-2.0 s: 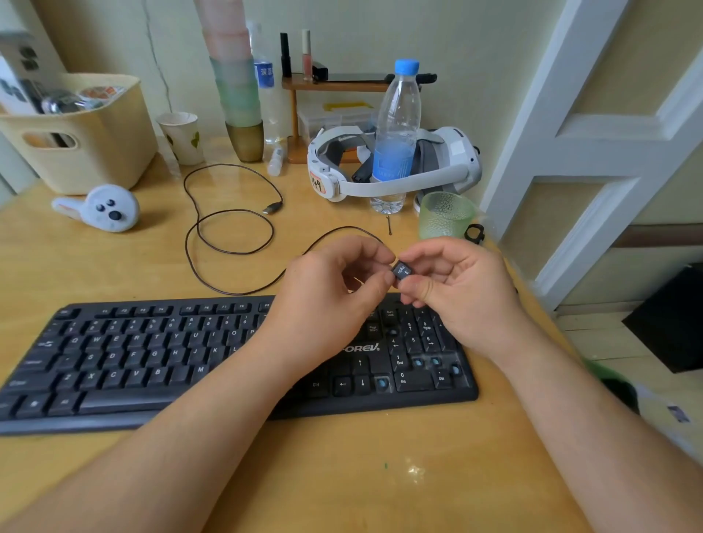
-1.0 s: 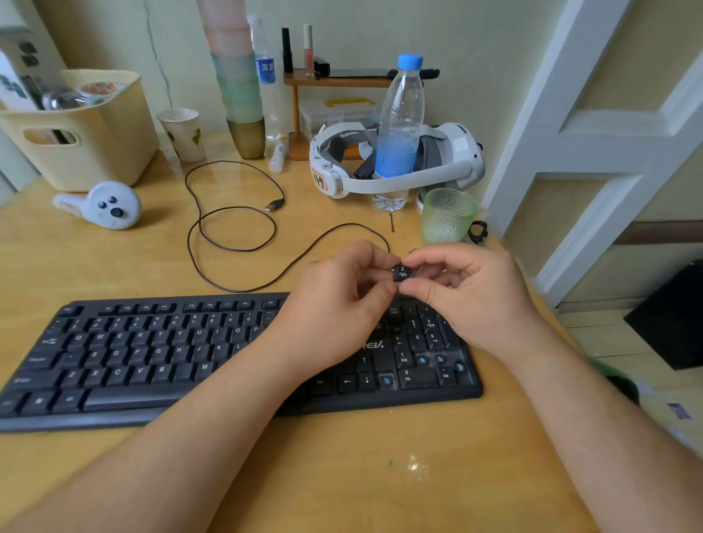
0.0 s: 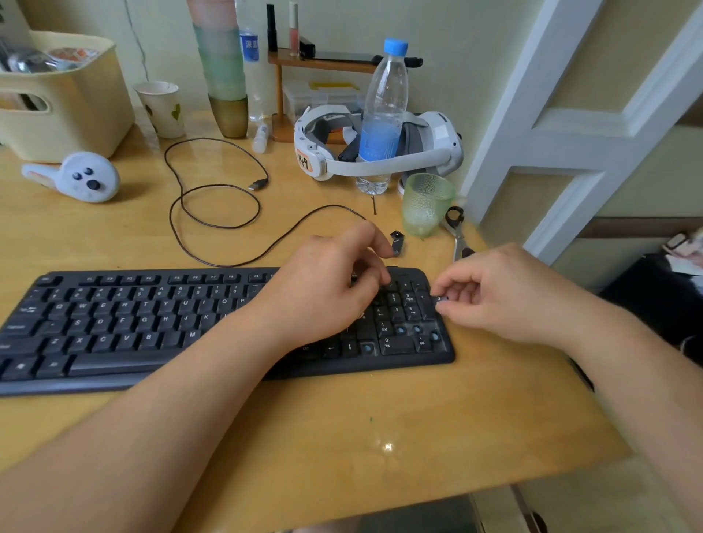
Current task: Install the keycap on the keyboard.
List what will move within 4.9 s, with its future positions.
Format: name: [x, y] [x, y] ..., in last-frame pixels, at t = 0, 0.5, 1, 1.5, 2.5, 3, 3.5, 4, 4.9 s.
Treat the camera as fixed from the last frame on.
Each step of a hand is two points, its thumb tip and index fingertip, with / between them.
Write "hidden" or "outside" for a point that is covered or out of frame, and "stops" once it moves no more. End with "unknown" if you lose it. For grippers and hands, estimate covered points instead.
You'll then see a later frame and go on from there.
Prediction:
small black square keycap: [440, 298] [451, 306] [422, 327] hidden hidden [403, 285] [401, 282] [410, 290] hidden
left hand: [373, 272]/[388, 257] [373, 273]/[388, 256] [370, 274]/[385, 258] [371, 276]/[386, 259] [397, 294]/[405, 266] [408, 305]/[399, 270] [406, 293]/[400, 275] [398, 291]/[410, 269] [368, 274]/[401, 264]
right hand: [438, 305]/[434, 299] [450, 312]/[437, 298] [421, 334]/[420, 329] [421, 319]/[388, 323] [425, 298]/[410, 299] [422, 281]/[414, 270] [400, 289]/[407, 284] [419, 297]/[427, 301] [410, 327]/[427, 316]

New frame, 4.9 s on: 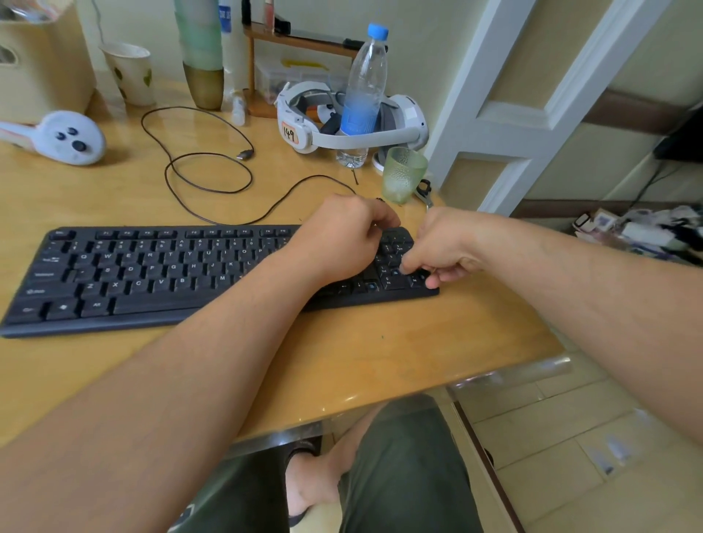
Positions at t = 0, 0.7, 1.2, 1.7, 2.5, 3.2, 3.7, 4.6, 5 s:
small black square keycap: hidden hidden hidden hidden hidden [398, 207] [400, 208] [379, 190] [380, 184]
left hand: [369, 225]/[395, 217] [381, 253]/[412, 257] [380, 260]/[410, 259] [375, 247]/[403, 253] [407, 258]/[415, 267] [370, 215]/[376, 216] [377, 222]/[388, 219] [371, 195]/[390, 176] [375, 192]/[377, 184]
right hand: [402, 271]/[416, 261] [409, 265]/[415, 264] [408, 260]/[421, 269] [407, 265]/[429, 266] [409, 196]/[411, 203] [396, 207]/[387, 203] [401, 207]/[400, 209] [381, 195]/[370, 187] [381, 191]/[381, 181]

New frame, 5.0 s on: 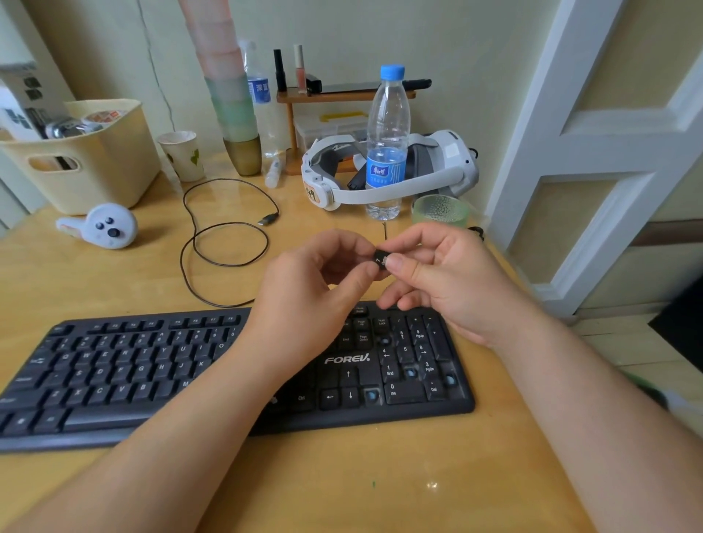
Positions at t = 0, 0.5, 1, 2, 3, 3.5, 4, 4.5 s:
small black square keycap: [381, 258] [378, 273] [379, 277] [385, 337] [379, 330] [382, 332] [382, 333] hidden
left hand: [373, 270]/[373, 259] [366, 271]/[366, 264] [372, 271]/[367, 262] [349, 293]/[362, 278] [357, 308]/[373, 291] [367, 313]/[378, 298] [371, 318]/[382, 303] [357, 300]/[372, 286]
right hand: [385, 266]/[384, 253] [382, 283]/[377, 258] [381, 286]/[368, 284] [380, 346]/[381, 332] [381, 329]/[386, 335] [381, 331]/[388, 339] [381, 334]/[388, 340] [386, 307]/[392, 308]

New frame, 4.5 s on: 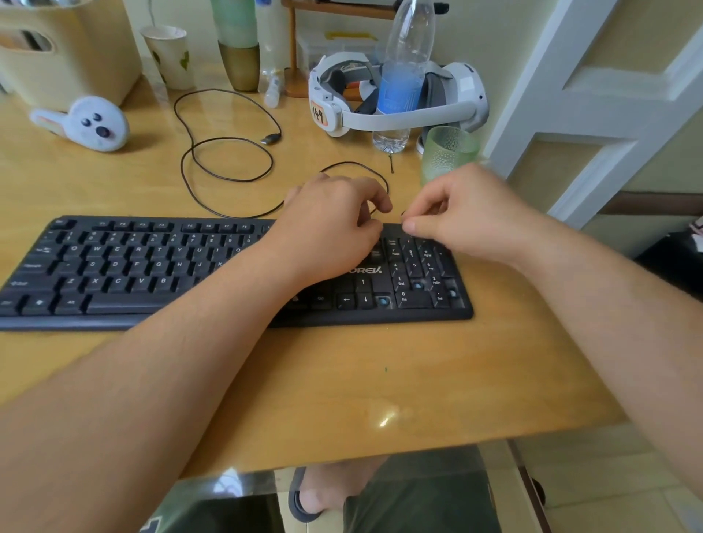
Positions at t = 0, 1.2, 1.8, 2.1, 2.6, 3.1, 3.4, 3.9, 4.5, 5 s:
left hand: [374, 216]/[388, 204] [356, 222]/[403, 231] [360, 229]/[403, 234] [361, 227]/[402, 227] [407, 237]/[393, 221] [402, 251]/[399, 231] [369, 204]/[381, 199] [379, 230]/[387, 224] [391, 239]/[390, 238] [399, 243]/[396, 244]
right hand: [399, 226]/[406, 227] [426, 256]/[381, 243] [380, 245]/[398, 257] [391, 247]/[392, 251] [408, 237]/[407, 228] [410, 247]/[404, 239] [402, 257]/[399, 247] [391, 261]/[395, 255] [418, 254]/[385, 257] [430, 265]/[392, 277]

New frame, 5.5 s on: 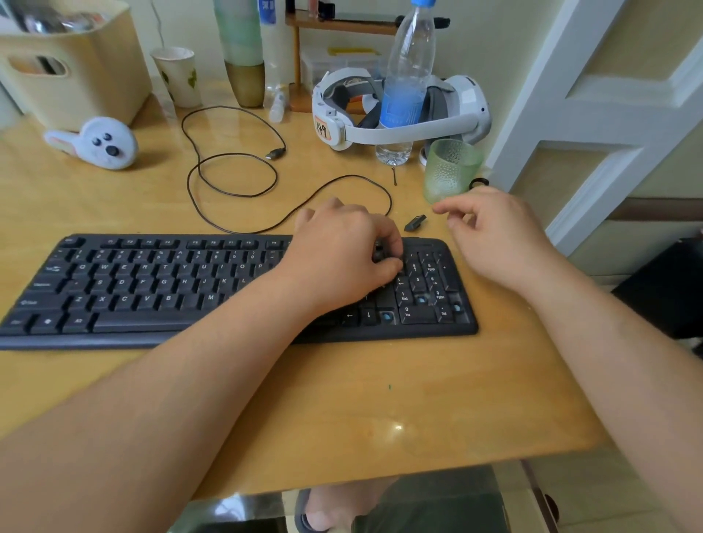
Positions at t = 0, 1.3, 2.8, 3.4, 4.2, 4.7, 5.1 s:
long black Enter keycap: [415, 223] [400, 193] [456, 235] [470, 302] [459, 303] stops
left hand: [406, 253]/[398, 247] [394, 202]/[389, 184] [447, 236]/[441, 244] [408, 255]/[422, 249] [413, 260]/[426, 255] [417, 267]/[431, 261] [408, 262]/[431, 262]
right hand: [456, 214]/[431, 208] [406, 202]/[412, 151] [455, 256]/[451, 214] [472, 328]/[458, 286] [461, 322]/[448, 289] [451, 293]/[441, 287] [448, 302]/[469, 286]

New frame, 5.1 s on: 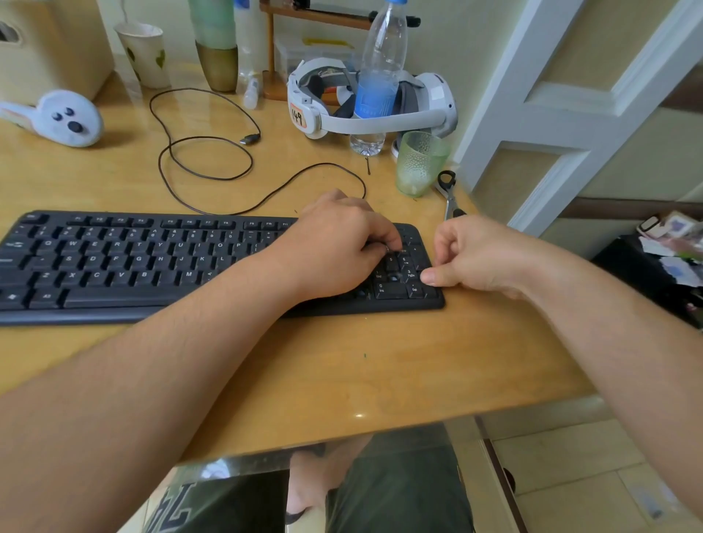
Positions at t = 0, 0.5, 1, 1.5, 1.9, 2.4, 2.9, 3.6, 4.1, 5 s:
small black square keycap: hidden hidden hidden hidden hidden [355, 187] [356, 194] [349, 186] [359, 195] [398, 270]
left hand: [382, 243]/[403, 243] [351, 233]/[394, 235] [287, 195]/[322, 189] [310, 190]/[330, 191] [318, 194]/[342, 194] [344, 182]/[341, 169] [347, 190]/[345, 160] [338, 188]/[339, 146] [348, 195]/[345, 148] [365, 223]/[384, 194]
right hand: [418, 281]/[437, 266] [424, 284]/[444, 271] [388, 206]/[399, 205] [346, 187]/[367, 224] [372, 206]/[378, 207] [353, 204]/[351, 164] [347, 209]/[342, 186] [349, 200]/[342, 173] [358, 205]/[353, 191] [393, 282]/[393, 269]

